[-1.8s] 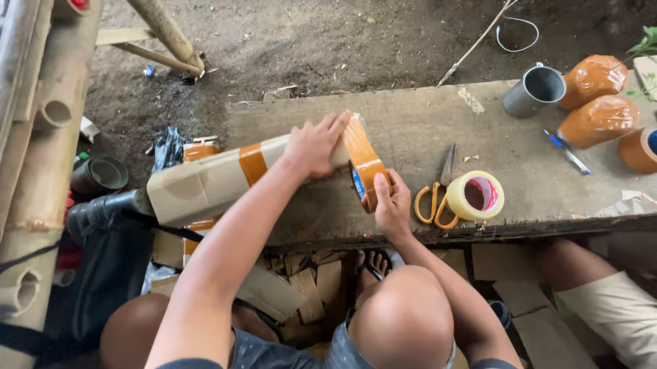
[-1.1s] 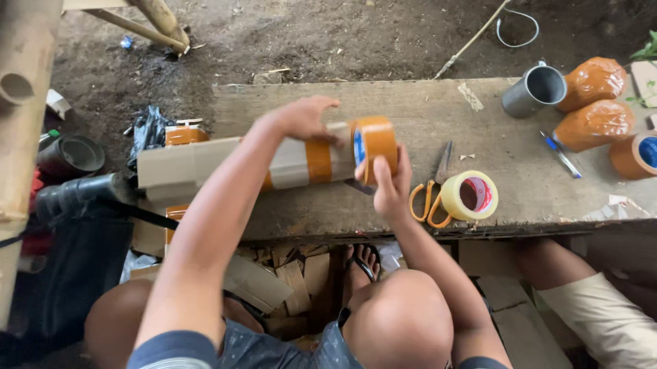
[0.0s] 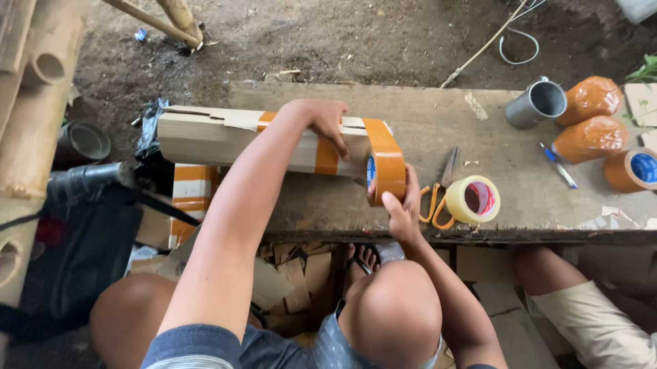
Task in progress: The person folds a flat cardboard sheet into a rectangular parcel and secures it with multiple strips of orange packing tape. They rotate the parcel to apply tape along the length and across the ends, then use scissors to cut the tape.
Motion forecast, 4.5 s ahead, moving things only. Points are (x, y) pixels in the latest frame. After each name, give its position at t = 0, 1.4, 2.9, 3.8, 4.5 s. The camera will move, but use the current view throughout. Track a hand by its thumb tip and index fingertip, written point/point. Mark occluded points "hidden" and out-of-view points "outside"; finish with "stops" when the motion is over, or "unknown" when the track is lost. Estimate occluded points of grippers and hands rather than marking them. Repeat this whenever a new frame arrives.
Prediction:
cardboard parcel with orange tape bands: (272, 141) (274, 151) (275, 123) (273, 138) (269, 138)
orange packing tape roll with blue core: (386, 177) (391, 173) (376, 178) (367, 215) (361, 219)
small dark cutter blade: (363, 183) (363, 183) hidden hidden (383, 184)
left hand: (342, 160)/(346, 124) (357, 163)/(346, 124) (354, 152)/(345, 103) (356, 174)/(385, 141) (361, 206)/(362, 183)
right hand: (388, 191)/(390, 167) (401, 172)/(392, 159) (386, 158)/(376, 165) (373, 201)/(363, 198) (387, 189)/(390, 180)

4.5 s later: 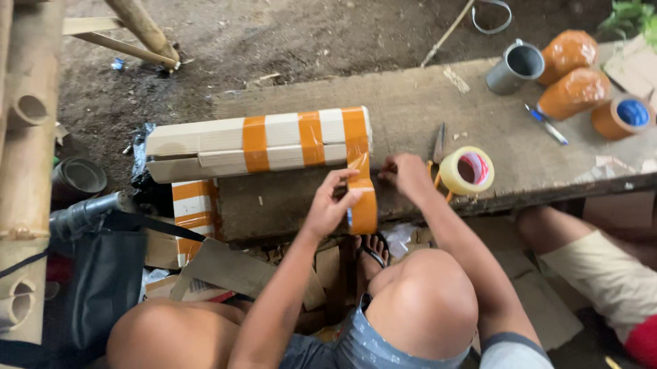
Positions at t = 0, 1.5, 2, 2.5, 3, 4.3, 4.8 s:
cardboard parcel with orange tape bands: (259, 145) (268, 142) (284, 125) (379, 81) (365, 158) (364, 169) (346, 160)
orange packing tape roll with blue core: (361, 209) (305, 271) (272, 262) (270, 184) (259, 192) stops
small dark cutter blade: (378, 172) hidden (392, 158) stops
left hand: (360, 196)/(357, 174) (327, 265)/(326, 257) (285, 256)/(281, 237) (308, 174)/(307, 140) (270, 201)/(284, 226) (341, 235)/(362, 222) (329, 222)/(324, 208)
right hand: (382, 176)/(384, 167) (360, 164)/(345, 106) (354, 145)/(325, 86) (418, 132)/(416, 55) (411, 124)/(369, 88) (394, 213)/(370, 209) (365, 211)/(341, 200)

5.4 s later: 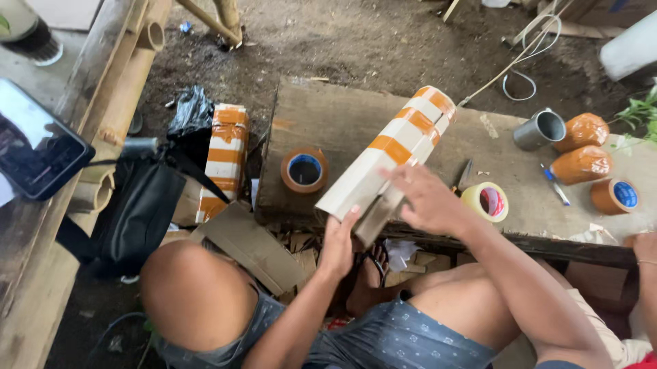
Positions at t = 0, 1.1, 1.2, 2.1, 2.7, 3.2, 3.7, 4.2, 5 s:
cardboard parcel with orange tape bands: (388, 162) (400, 165) (390, 170) (371, 161) (366, 145) stops
orange packing tape roll with blue core: (304, 170) (304, 170) (304, 170) (271, 107) (354, 161) (373, 198) (376, 207) stops
left hand: (356, 207)/(356, 196) (346, 203)/(360, 168) (324, 225)/(341, 199) (285, 141)/(281, 129) (353, 198)/(356, 183) (366, 194)/(355, 175) (359, 195)/(359, 192) (353, 193)/(356, 194) (346, 190)/(349, 192)
right hand: (406, 208)/(381, 167) (416, 196)/(415, 160) (420, 187)/(409, 170) (364, 182)/(355, 203) (375, 187)/(369, 162) (375, 224)/(382, 195) (374, 234)/(387, 204) (376, 247)/(380, 205) (380, 249)/(370, 212)

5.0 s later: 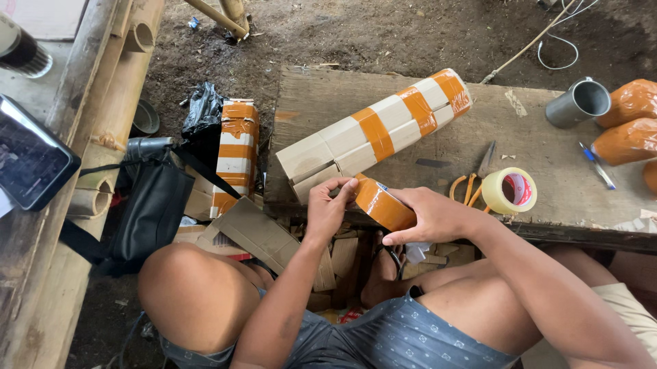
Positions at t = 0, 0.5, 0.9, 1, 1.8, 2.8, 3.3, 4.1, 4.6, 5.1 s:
cardboard parcel with orange tape bands: (374, 133) (374, 133) (374, 133) (374, 133) (374, 133) (374, 133) (378, 135) (377, 136) (374, 121) (376, 117)
orange packing tape roll with blue core: (384, 204) (391, 168) (392, 184) (389, 179) (381, 178) (385, 172) (391, 179) (385, 173) (362, 144) (369, 126)
left hand: (355, 182)/(358, 183) (357, 107)/(361, 107) (350, 109)/(346, 118) (349, 109)/(345, 116) (342, 112)/(341, 120) (344, 117)/(349, 96) (354, 188)/(351, 116) (342, 156)/(341, 107) (330, 157)/(333, 99) (341, 157)/(330, 109)
right hand: (387, 244)/(378, 205) (384, 192)/(393, 173) (388, 184)/(388, 180) (387, 180)/(386, 177) (376, 175)/(374, 174) (381, 169)/(379, 169) (397, 168)/(388, 174) (388, 167)/(376, 162) (364, 138)/(356, 133) (371, 108)/(363, 114)

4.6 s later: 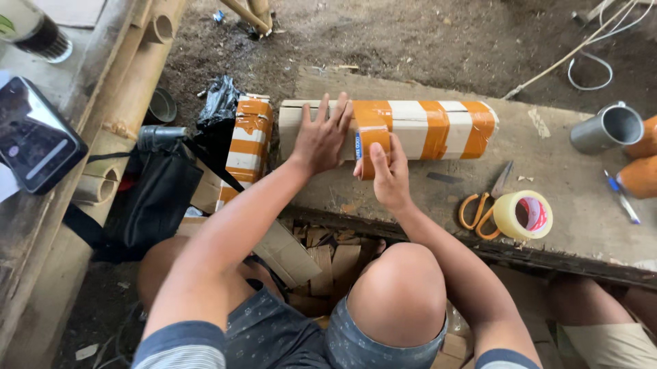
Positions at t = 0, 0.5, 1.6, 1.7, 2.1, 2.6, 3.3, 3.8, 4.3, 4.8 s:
cardboard parcel with orange tape bands: (388, 129) (390, 125) (388, 122) (390, 125) (395, 132) (393, 133) (389, 135) (390, 127) (384, 118) (384, 106)
orange packing tape roll with blue core: (373, 152) (381, 134) (379, 178) (379, 182) (386, 188) (381, 146) (391, 197) (388, 162) (378, 129) (381, 146)
left hand: (340, 161)/(348, 103) (351, 162)/(344, 113) (351, 153)/(341, 107) (353, 154)/(342, 105) (358, 159)/(344, 117) (363, 165)/(347, 104) (354, 171)/(341, 117) (352, 154)/(341, 131) (350, 161)/(338, 98) (346, 139)/(332, 88)
right hand: (375, 147)/(368, 140) (385, 116)/(377, 121) (380, 163)/(376, 169) (383, 162)/(380, 169) (389, 169)/(383, 177) (392, 149)/(382, 137) (395, 188)/(390, 192) (397, 164)/(388, 145) (388, 127)/(379, 121) (389, 127)/(380, 134)

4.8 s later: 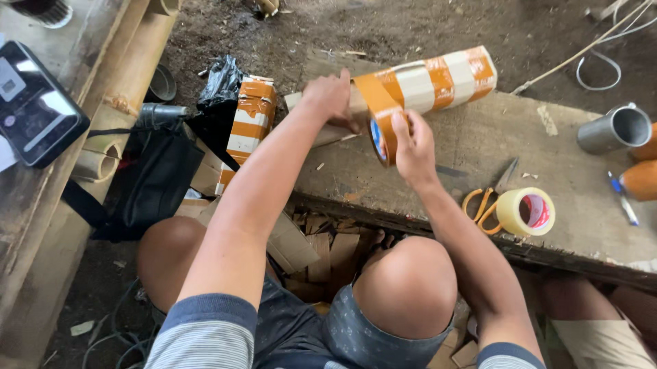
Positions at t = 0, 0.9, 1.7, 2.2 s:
cardboard parcel with orange tape bands: (392, 95) (390, 110) (390, 117) (390, 117)
orange packing tape roll with blue core: (388, 136) (384, 176) (391, 187) (396, 186)
small dark cutter blade: (449, 171) (449, 171) (436, 155) (425, 170)
left hand: (351, 128)/(340, 74) (368, 135)/(368, 106) (402, 193)/(380, 131) (408, 189)/(396, 157)
right hand: (398, 117)/(388, 124) (397, 165)/(386, 165) (442, 163)/(443, 151) (413, 145)/(427, 136)

